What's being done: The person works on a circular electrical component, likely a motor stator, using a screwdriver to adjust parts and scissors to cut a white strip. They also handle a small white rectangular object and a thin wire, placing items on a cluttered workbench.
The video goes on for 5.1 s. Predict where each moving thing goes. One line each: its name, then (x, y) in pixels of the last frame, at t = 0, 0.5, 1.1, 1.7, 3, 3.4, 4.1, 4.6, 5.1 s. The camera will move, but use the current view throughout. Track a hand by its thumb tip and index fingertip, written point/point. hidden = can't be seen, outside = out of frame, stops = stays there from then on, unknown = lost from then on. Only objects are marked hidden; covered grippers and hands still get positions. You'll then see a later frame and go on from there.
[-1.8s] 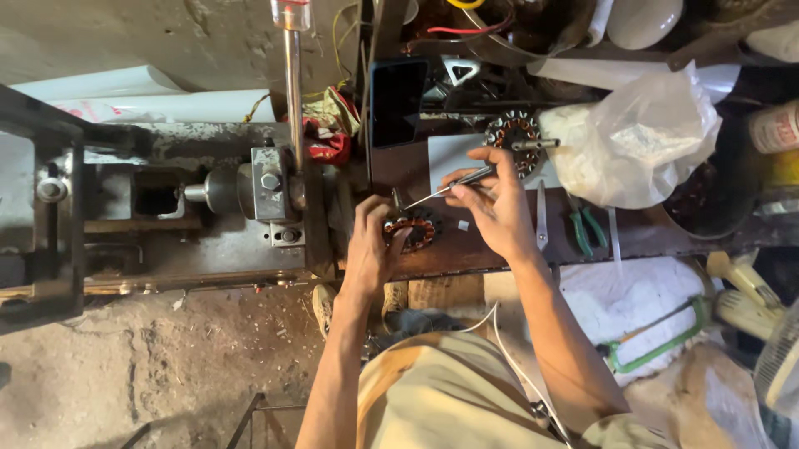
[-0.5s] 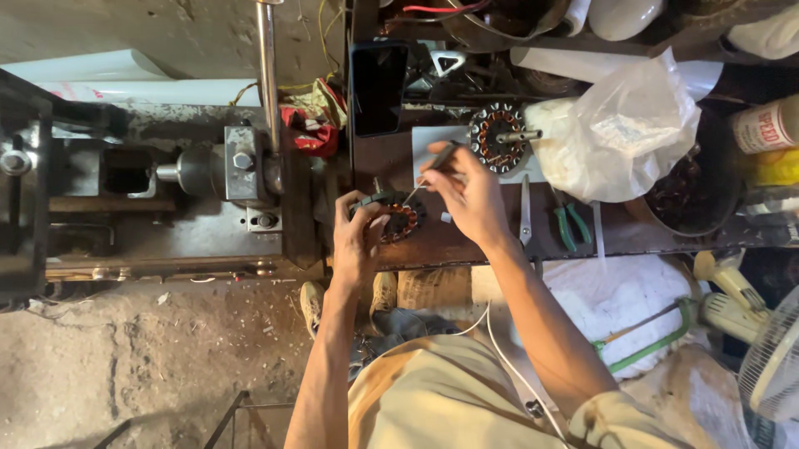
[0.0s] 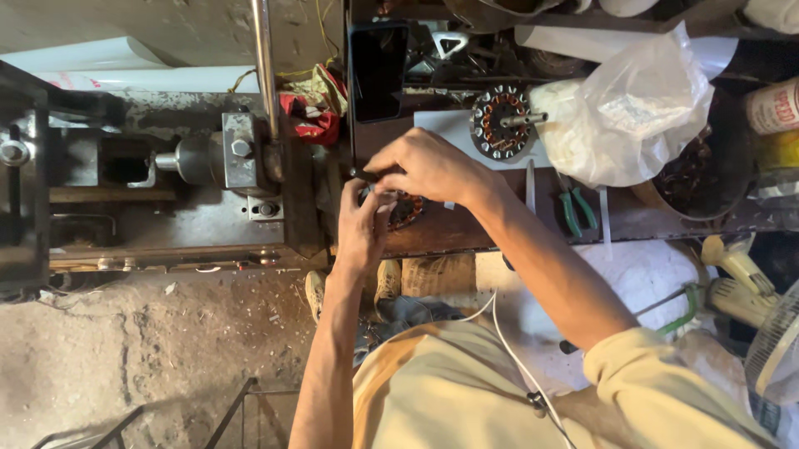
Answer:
black stator with copper coils and white lettering: (401, 207) (397, 199) (395, 199) (394, 195) (398, 192) (400, 189) (404, 190) (406, 218) (409, 237)
small black-handled screwdriver: (363, 176) (467, 181) (472, 174) stops
small white insulation piece: (449, 205) (449, 205) (411, 186) (408, 186) (417, 190) (411, 188) (410, 187) hidden hidden
left hand: (386, 204)/(390, 194) (386, 205)/(386, 192) (391, 205)/(374, 173) (398, 203)/(381, 172) (395, 204)/(381, 172) (399, 202)/(384, 171) (400, 201)/(385, 172) (407, 229)/(389, 207) (406, 254)/(391, 232)
right hand: (385, 190)/(373, 168) (461, 198)/(465, 179) (419, 188)/(416, 181) (422, 188)/(420, 180) (428, 193)/(427, 186) (424, 192)/(420, 183) (416, 191)/(416, 182) (413, 225)/(419, 204) (411, 253)/(422, 228)

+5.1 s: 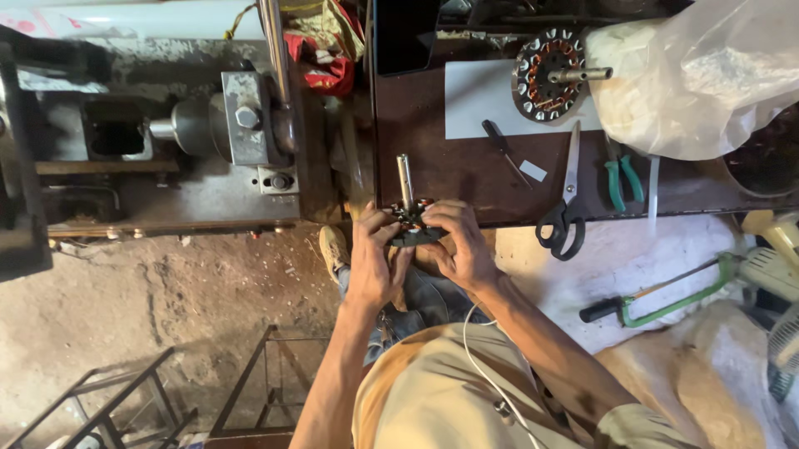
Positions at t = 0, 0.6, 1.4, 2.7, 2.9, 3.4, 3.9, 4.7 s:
black stator with copper coils and white lettering: (415, 228) (410, 213) (407, 185) stops
left hand: (412, 244)/(394, 223) (406, 229)/(400, 205) (399, 224)/(364, 183) (408, 229)/(416, 234) (406, 216)/(411, 231) (392, 239)/(402, 248) (393, 247)/(386, 236) (403, 230)/(401, 230)
right hand: (418, 244)/(430, 218) (430, 227)/(416, 197) (406, 187)/(404, 170) (405, 273)/(409, 264) (410, 242)/(401, 241) (435, 298)/(423, 294) (405, 272)/(402, 257) (455, 330)/(453, 328)

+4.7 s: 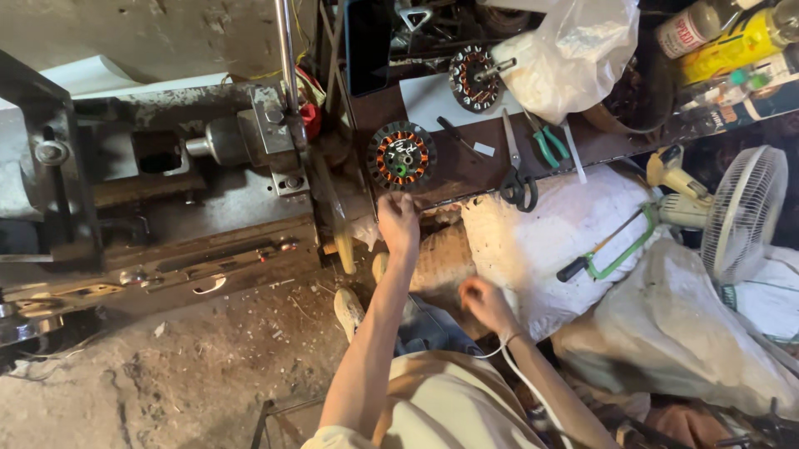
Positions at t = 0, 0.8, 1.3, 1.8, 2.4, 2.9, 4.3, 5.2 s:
large black-handled scissors: (516, 163) (516, 163) (516, 163) (516, 163) (522, 256) (463, 310) (460, 290) (538, 220)
thin copper wire: (439, 253) (394, 249) hidden hidden hidden (412, 271) (407, 264) hidden
left hand: (407, 195)/(405, 199) (363, 297)/(358, 281) (417, 303)/(404, 269) (411, 239)/(413, 240) (422, 313)/(424, 313) (417, 319)/(418, 318) (406, 301)/(405, 301) (456, 105)/(454, 100)
right hand: (467, 293)/(464, 293) (431, 210)/(423, 212) (418, 244)/(406, 248) (508, 219)/(503, 213) (519, 266)/(498, 241) (497, 327)/(463, 307) (489, 307)/(458, 288) (522, 238)/(532, 217)

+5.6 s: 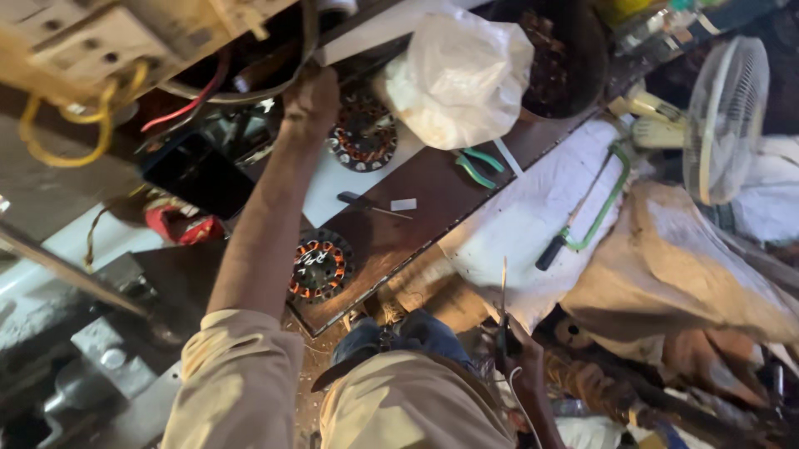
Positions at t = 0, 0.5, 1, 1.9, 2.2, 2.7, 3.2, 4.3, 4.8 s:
large black-handled scissors: (503, 318) (485, 298) (400, 312) (381, 355) (377, 357) (366, 354) (375, 356) (381, 377) (373, 371)
long thin cream wire sleeve: hidden hidden (337, 230) (342, 302) (339, 299) (326, 304) (340, 298) (318, 308) (339, 257)
left hand: (327, 84)/(329, 73) (317, 96)/(312, 74) (320, 310)/(313, 302) (312, 405)/(322, 336) (261, 409)/(315, 328) (234, 422)/(301, 331) (307, 377)/(306, 330) (305, 355)/(296, 339) (302, 326)/(304, 307)
right hand: (489, 340)/(497, 323) (469, 322)/(483, 293) (429, 356)/(396, 313) (393, 376)/(383, 340) (386, 384)/(378, 345) (375, 374)/(381, 352) (389, 390)/(370, 346) (402, 417)/(377, 378) (398, 423)/(372, 383)

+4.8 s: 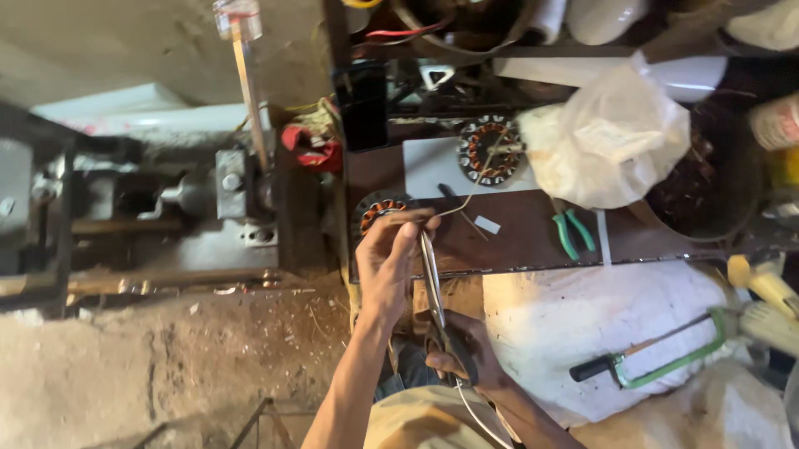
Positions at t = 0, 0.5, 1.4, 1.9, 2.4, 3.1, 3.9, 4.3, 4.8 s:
large black-handled scissors: (436, 306) (465, 293) (474, 284) (485, 307) (472, 322) (479, 290) (553, 249) (537, 255) (553, 253)
long thin cream wire sleeve: (473, 190) (509, 191) (517, 194) (525, 194) (504, 193) (494, 195) (482, 241) (485, 230) (487, 217)
left hand: (412, 226)/(420, 215) (442, 235)/(438, 227) (465, 248)/(479, 216) (459, 253)/(479, 227) (463, 253)/(464, 241) (456, 225)/(458, 217) (482, 289)/(469, 250) (470, 294)/(474, 264) (448, 216)/(433, 194)
right hand: (431, 361)/(419, 324) (454, 342)/(447, 311) (467, 317)/(477, 284) (478, 361)/(471, 320) (459, 372)/(453, 342) (463, 329)/(462, 306) (502, 260)/(522, 231) (508, 255)/(512, 234) (501, 267)/(527, 236)

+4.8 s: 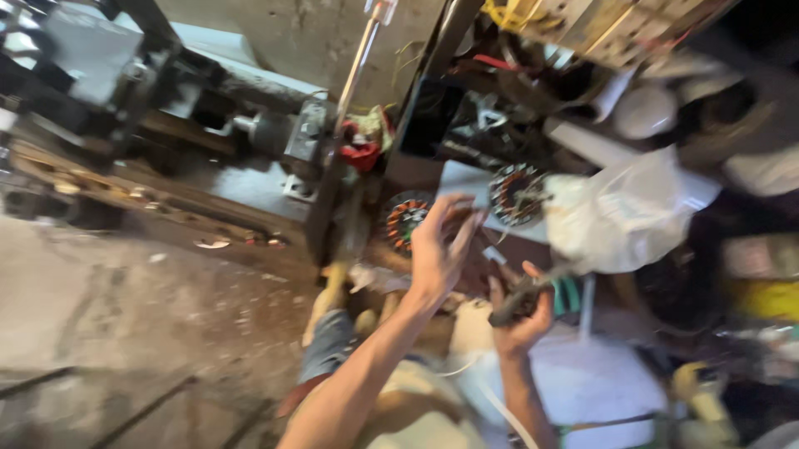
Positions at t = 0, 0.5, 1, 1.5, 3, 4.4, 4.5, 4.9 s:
large black-handled scissors: (539, 286) (454, 255) (456, 244) (449, 269) (523, 298) stops
long thin cream wire sleeve: (506, 229) (522, 216) (527, 219) (512, 239) (465, 228) stops
thin copper wire: hidden hidden hidden hidden (399, 267) (459, 273) stops
short cream sleeve piece: hidden hidden hidden hidden (421, 276) (479, 287) stops
left hand: (477, 217)/(470, 198) (461, 196)/(451, 192) (455, 202)/(448, 204) (462, 210)/(452, 209) (390, 268)/(387, 262) (446, 276)/(453, 264) stops
right hand: (493, 286)/(522, 267) (435, 285)/(440, 270) (427, 277)/(434, 269) (433, 294)/(443, 284) (410, 267)/(418, 269) (468, 289)/(487, 282) stops

